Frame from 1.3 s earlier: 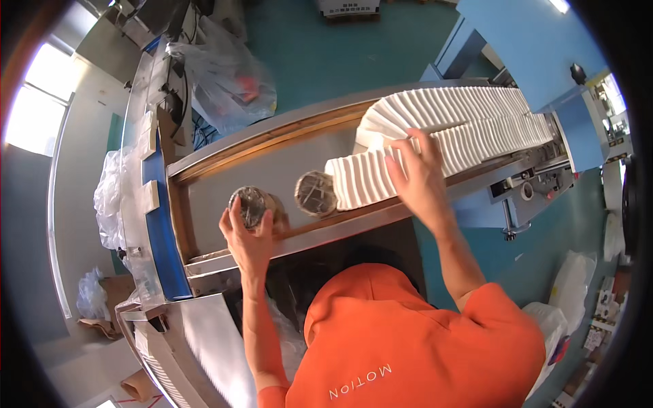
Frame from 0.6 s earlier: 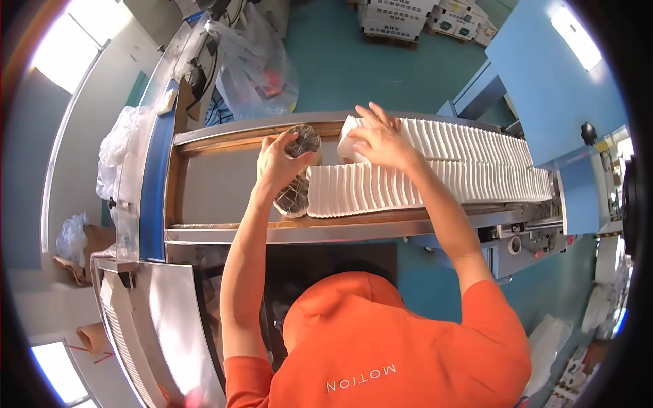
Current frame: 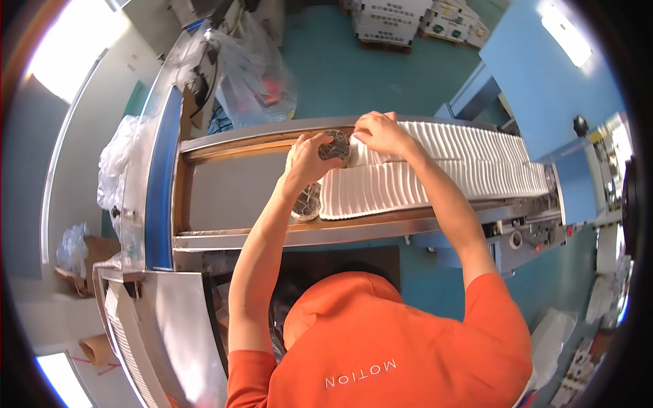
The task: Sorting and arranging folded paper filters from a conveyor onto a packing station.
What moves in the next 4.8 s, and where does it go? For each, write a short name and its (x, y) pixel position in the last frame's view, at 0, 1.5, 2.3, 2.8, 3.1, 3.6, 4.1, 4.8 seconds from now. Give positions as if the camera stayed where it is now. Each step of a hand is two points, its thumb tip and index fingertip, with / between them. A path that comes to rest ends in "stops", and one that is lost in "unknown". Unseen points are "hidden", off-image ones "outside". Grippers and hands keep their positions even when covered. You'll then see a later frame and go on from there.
tape-wrapped cylindrical weight: (334, 148) (372, 149) stops
tape-wrapped cylindrical weight: (305, 202) (305, 202) (305, 202) (305, 202) (305, 202) (305, 202) (298, 167) (487, 186)
long row of folded white paper filters: (398, 186) (412, 184) (330, 190) (188, 319) (201, 354) (189, 341) (184, 349) (179, 343)
left hand: (338, 162)/(329, 139) (286, 194)/(281, 184) (220, 217)/(204, 197) (211, 386)/(204, 385) (258, 390)/(260, 396) (238, 353)/(240, 353) (222, 359)/(229, 353) (234, 355)/(224, 348)
right hand: (357, 134)/(357, 134) (493, 175)/(496, 178) (412, 193)/(426, 167) (174, 277)/(174, 244) (159, 329)/(151, 318) (162, 314)/(153, 311) (302, 182)/(291, 158) (429, 182)/(438, 174)

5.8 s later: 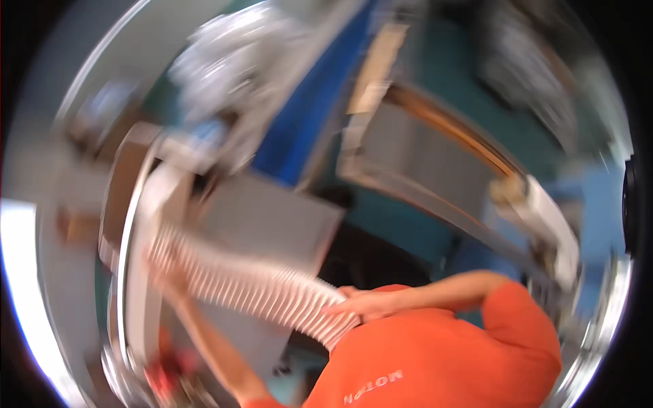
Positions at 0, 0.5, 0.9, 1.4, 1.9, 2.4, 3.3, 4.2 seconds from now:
long row of folded white paper filters: (255, 289) (268, 278) (241, 303) (240, 293) (239, 289) (238, 286) (238, 288) (240, 281)
small stack of white paper filters: hidden hidden hidden (276, 206) (275, 137) (275, 137) (275, 137) hidden
small stack of white paper filters: hidden hidden hidden hidden (261, 203) (271, 136) stops
small stack of white paper filters: hidden hidden hidden hidden hidden (256, 199) (289, 101) (289, 101)
small stack of white paper filters: hidden hidden hidden hidden hidden hidden (269, 155) (316, 34)
left hand: (170, 250)/(151, 254) (173, 228)/(151, 236) (174, 261)/(154, 271) (222, 370)/(212, 390) (214, 361)/(201, 377) (211, 357)/(196, 372) (208, 347)/(192, 364) (209, 345)/(193, 361)
right hand: (324, 310)/(332, 299) (320, 275)/(319, 274) (266, 254)/(264, 221) (272, 207)/(273, 210) (259, 200)/(259, 205) (254, 204)/(255, 204) (271, 169)/(271, 178) (278, 207)/(274, 209)

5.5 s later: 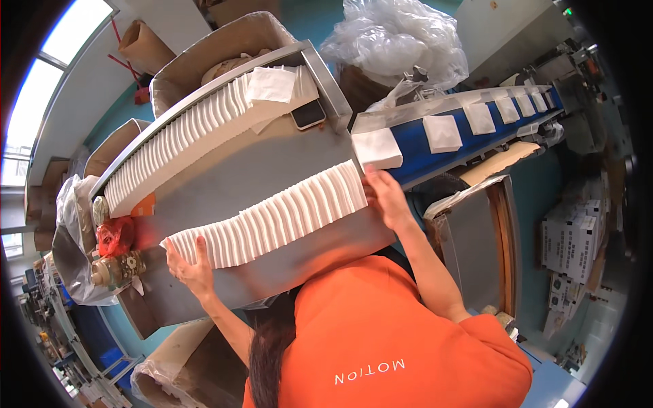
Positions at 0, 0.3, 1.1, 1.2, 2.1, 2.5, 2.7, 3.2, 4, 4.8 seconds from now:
small stack of white paper filters: (377, 150) (470, 121) (470, 121) (470, 121) (470, 121) hidden hidden hidden hidden hidden
small stack of white paper filters: hidden (352, 195) (447, 127) (447, 127) (447, 127) hidden hidden hidden hidden hidden
small stack of white paper filters: hidden hidden hidden hidden (362, 200) (372, 169) (371, 165) (385, 147) stops
single white paper filter: hidden hidden hidden hidden hidden (351, 150) (341, 147) (335, 150) (383, 168) hidden
right hand: (369, 171)/(362, 171) (351, 195)/(344, 192) (364, 177)/(358, 177) (333, 188)/(335, 183) (361, 200)/(354, 198) (368, 176)/(366, 167) (367, 175)/(363, 164) (375, 163)/(365, 170) (394, 174)/(398, 172) (343, 176)/(339, 176)

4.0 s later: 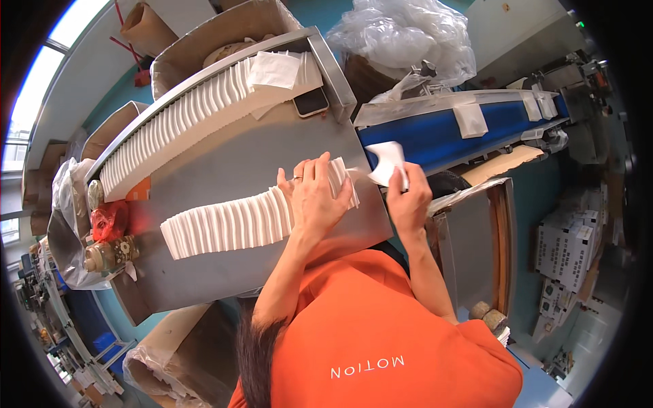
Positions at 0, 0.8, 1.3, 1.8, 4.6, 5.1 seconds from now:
long row of folded white paper filters: (260, 217) (264, 213) (261, 209) (312, 164) (298, 204) (298, 203)
left hand: (347, 182)/(326, 156) outside (155, 222)/(158, 221) (169, 211)/(175, 211) (253, 214)/(212, 208) (256, 213)/(214, 206)
right hand: (397, 170)/(401, 169) (345, 168)/(341, 168) (359, 165)/(353, 171) (339, 184)/(335, 182) (361, 174)/(357, 174) (375, 180)/(368, 177)

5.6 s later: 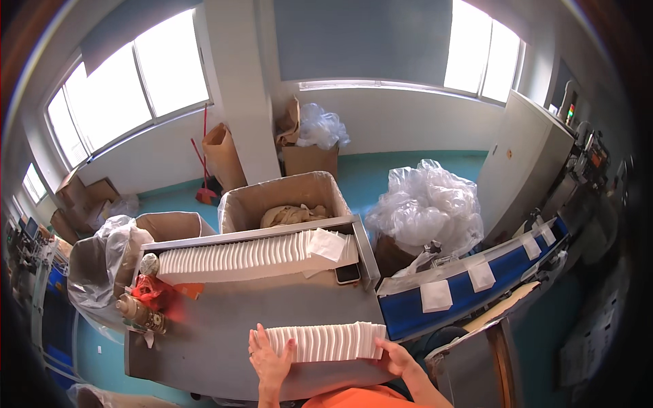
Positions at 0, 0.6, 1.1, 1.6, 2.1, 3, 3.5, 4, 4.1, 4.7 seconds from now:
long row of folded white paper filters: (323, 343) (325, 340) (327, 339) (333, 342) (331, 346) (333, 347) (337, 345) (341, 345) stops
small stack of white paper filters: hidden hidden hidden hidden (395, 331) (541, 272) stops
small stack of white paper filters: hidden hidden hidden hidden hidden hidden hidden (407, 326) (511, 288) (511, 288)
left hand: (294, 342)/(257, 326) (302, 341)/(265, 324) (314, 344)/(276, 325) (318, 349)/(280, 327) (316, 354)/(277, 333) (337, 356)/(296, 333) (336, 354)/(295, 332) (338, 356)/(299, 333) (346, 359)/(307, 333) (346, 359)/(309, 335)
right hand: (375, 340)/(367, 340) (375, 335)/(367, 336) (365, 330)/(362, 330) (374, 332)/(371, 332) (389, 334)/(383, 333) (362, 339)/(359, 337) (370, 338)/(368, 335) (386, 334)/(379, 335) (373, 337)/(370, 336) (388, 334)/(386, 331)

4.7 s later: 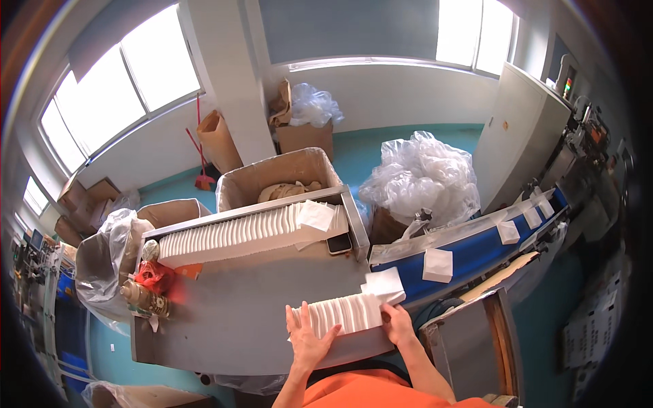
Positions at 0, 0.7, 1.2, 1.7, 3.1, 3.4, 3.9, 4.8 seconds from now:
long row of folded white paper filters: (339, 315) (335, 307) (323, 317) (320, 316) (332, 310) (335, 310) (338, 310) (343, 308)
small stack of white paper filters: (386, 286) (388, 273) (386, 281) (496, 237) (496, 237) (496, 237) (496, 237) hidden
single white paper filter: hidden (363, 283) (343, 275) (344, 273) hidden hidden hidden hidden
small stack of white paper filters: hidden hidden hidden hidden hidden hidden (383, 296) (455, 255)
left hand: (340, 327)/(304, 304) (356, 322)/(330, 289) (346, 317)/(322, 291) (338, 315)/(313, 291) (306, 309)/(287, 301) (321, 309)/(290, 297) (345, 317)/(306, 293) (354, 318)/(327, 291)
right hand: (383, 305)/(381, 302) (376, 290)/(371, 294) (377, 291)/(372, 295) (353, 280)/(361, 278) (376, 303)/(368, 300) (364, 300)/(368, 301) (384, 301)/(377, 303) (371, 312)/(365, 311)

